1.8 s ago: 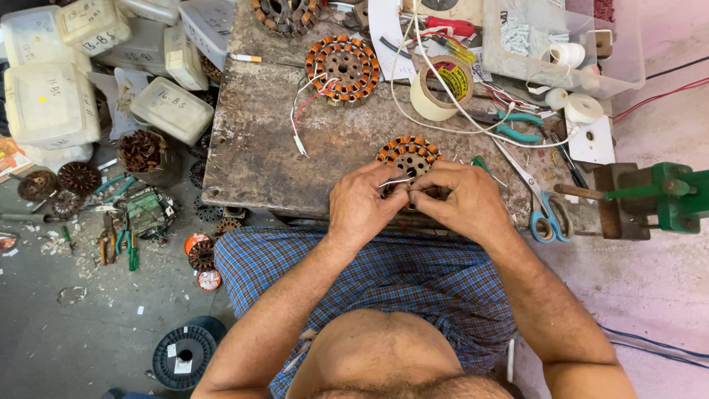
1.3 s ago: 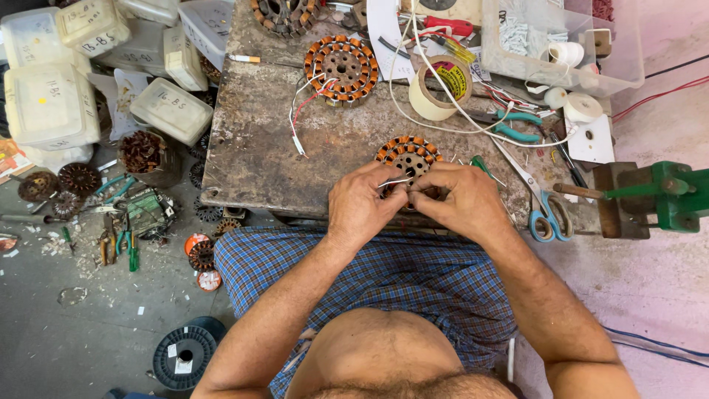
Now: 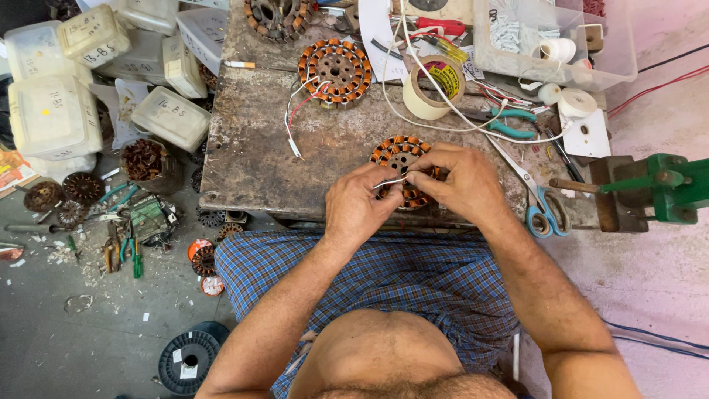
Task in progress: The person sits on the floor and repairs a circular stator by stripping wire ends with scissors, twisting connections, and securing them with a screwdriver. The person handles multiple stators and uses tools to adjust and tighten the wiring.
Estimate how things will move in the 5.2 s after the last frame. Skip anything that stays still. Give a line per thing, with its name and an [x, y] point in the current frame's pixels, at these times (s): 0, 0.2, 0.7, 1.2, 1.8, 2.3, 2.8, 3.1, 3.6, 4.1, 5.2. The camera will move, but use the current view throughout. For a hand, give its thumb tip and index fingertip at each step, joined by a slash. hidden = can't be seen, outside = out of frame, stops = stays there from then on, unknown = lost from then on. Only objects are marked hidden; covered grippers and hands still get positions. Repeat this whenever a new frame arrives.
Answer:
blue-handled scissors: [530, 186] [530, 186] [531, 187] [492, 222] [474, 209] [475, 209] [476, 209] [473, 211] [523, 185] [509, 168] hidden
right hand: [411, 179]/[415, 168] [469, 192]/[475, 178] [539, 230]/[550, 193] [505, 270]/[505, 222] [496, 252]/[481, 207] [500, 254]/[484, 208] [500, 250]/[485, 207] [502, 253]/[479, 206] [542, 229]/[523, 182] [522, 198]/[508, 164] [412, 125]/[410, 113]

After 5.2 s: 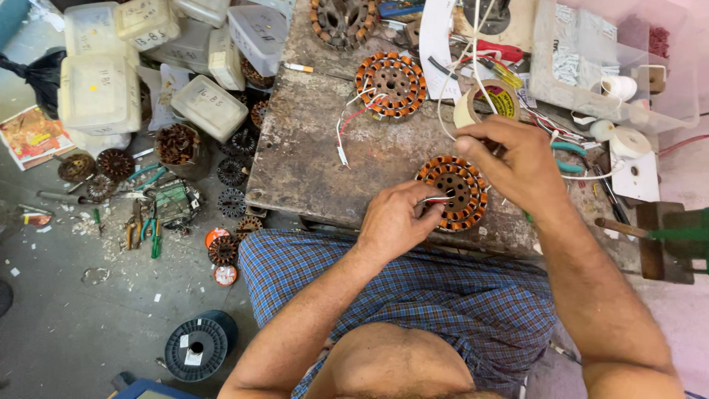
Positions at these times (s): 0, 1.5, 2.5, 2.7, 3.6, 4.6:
red and white lead wires: [433, 199] [432, 203] [431, 201] [433, 201] [431, 201] [416, 202]
left hand: [440, 209]/[441, 197] [438, 209]/[439, 197] [439, 206]/[440, 192] [437, 206]/[440, 195] [436, 208]/[440, 195] [424, 212]/[423, 197]
right hand: [462, 146]/[460, 134] [449, 216]/[457, 208] [456, 205]/[453, 218] [456, 212]/[464, 202] [456, 209]/[461, 203] [452, 213]/[451, 193]

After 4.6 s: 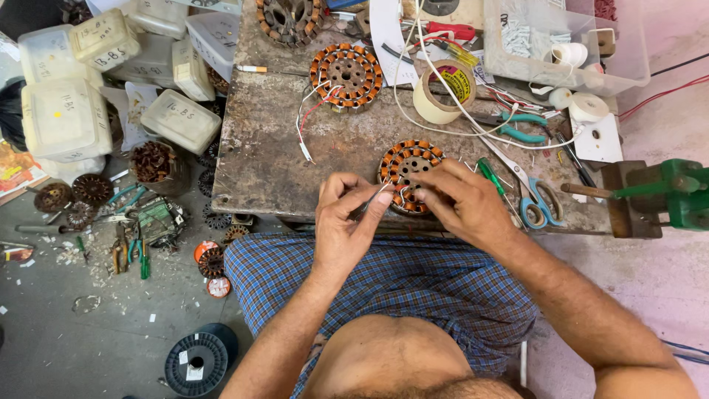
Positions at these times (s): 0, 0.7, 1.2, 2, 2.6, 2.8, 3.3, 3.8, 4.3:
red and white lead wires: [383, 190] [390, 206] [387, 206] [386, 183] stops
left hand: [390, 198]/[388, 184] [400, 214]/[402, 201] [394, 207]/[394, 205] [393, 184]/[391, 176] stops
right hand: [420, 197]/[416, 178] [414, 208]/[409, 187] [413, 199]/[415, 190] [414, 187]/[418, 175] [413, 175]/[413, 166] [410, 173]/[408, 164] [405, 166]/[404, 166] [413, 190]/[415, 181] [404, 167]/[409, 158]

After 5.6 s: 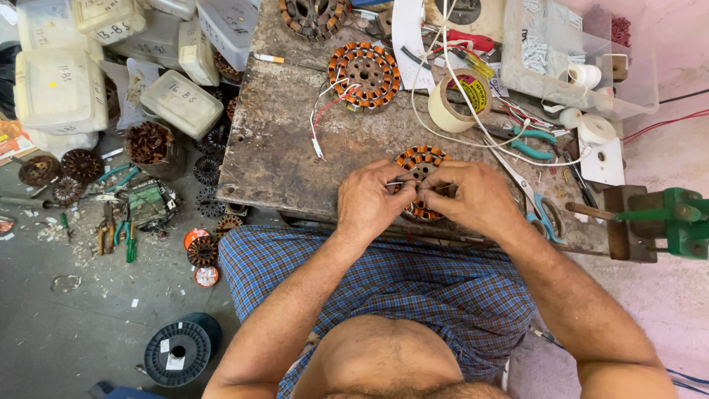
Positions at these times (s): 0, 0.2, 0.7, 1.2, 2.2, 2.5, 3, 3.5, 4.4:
blue-handled scissors: [528, 193] [528, 193] [528, 193] [528, 193] [528, 193] [528, 193] [528, 193] [527, 189] [552, 220]
right hand: [426, 198]/[428, 187] [425, 177]/[429, 170] [425, 176]/[428, 171] [422, 185]/[424, 175] [425, 197]/[426, 188] [424, 185]/[424, 176] [423, 181]/[423, 172] [514, 218]/[517, 204] [543, 257]/[545, 194]

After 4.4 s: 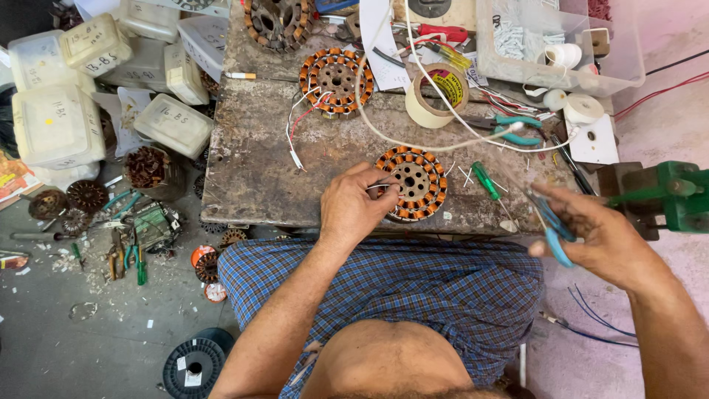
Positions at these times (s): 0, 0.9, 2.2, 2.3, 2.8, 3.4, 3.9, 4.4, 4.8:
blue-handled scissors: [541, 208] [509, 215] [473, 204] [472, 204] [516, 191] hidden hidden [476, 189] [476, 189]
right hand: [534, 247]/[531, 183] [521, 269]/[508, 210] [494, 255]/[475, 201] [494, 255]/[475, 200] [518, 237]/[519, 182] [441, 201]/[443, 172] [392, 142]/[396, 131] [425, 172]/[425, 161] [410, 189]/[412, 193]

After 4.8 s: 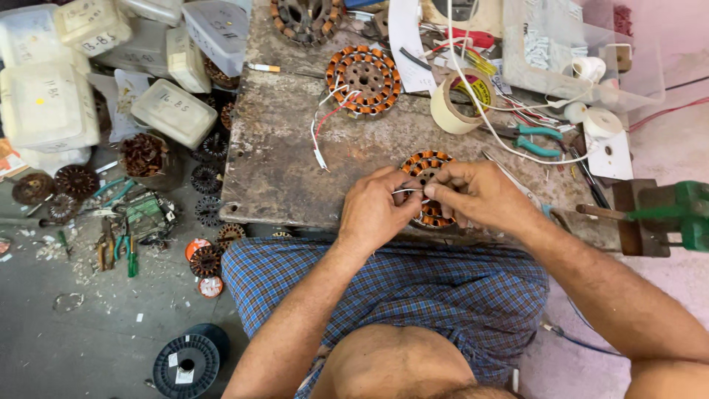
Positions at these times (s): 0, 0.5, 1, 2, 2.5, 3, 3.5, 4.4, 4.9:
red and white lead wires: [405, 192] [406, 192] [411, 194] [407, 191] [408, 190] [397, 210] [399, 207] [406, 198] [406, 198]
left hand: [417, 195]/[415, 189] [420, 195]/[416, 189] [424, 198]/[423, 189] [421, 194]/[420, 185] [424, 195]/[420, 183] [384, 210]/[378, 193] [398, 210]/[402, 194] [412, 197]/[411, 186] [414, 201]/[413, 189]
right hand: [430, 193]/[431, 197] [438, 187]/[442, 185] [434, 190]/[436, 193] [434, 181]/[433, 195] [433, 189]/[441, 194] [428, 207]/[424, 195] [427, 199]/[415, 184] [425, 188]/[425, 176] [422, 181]/[419, 174]

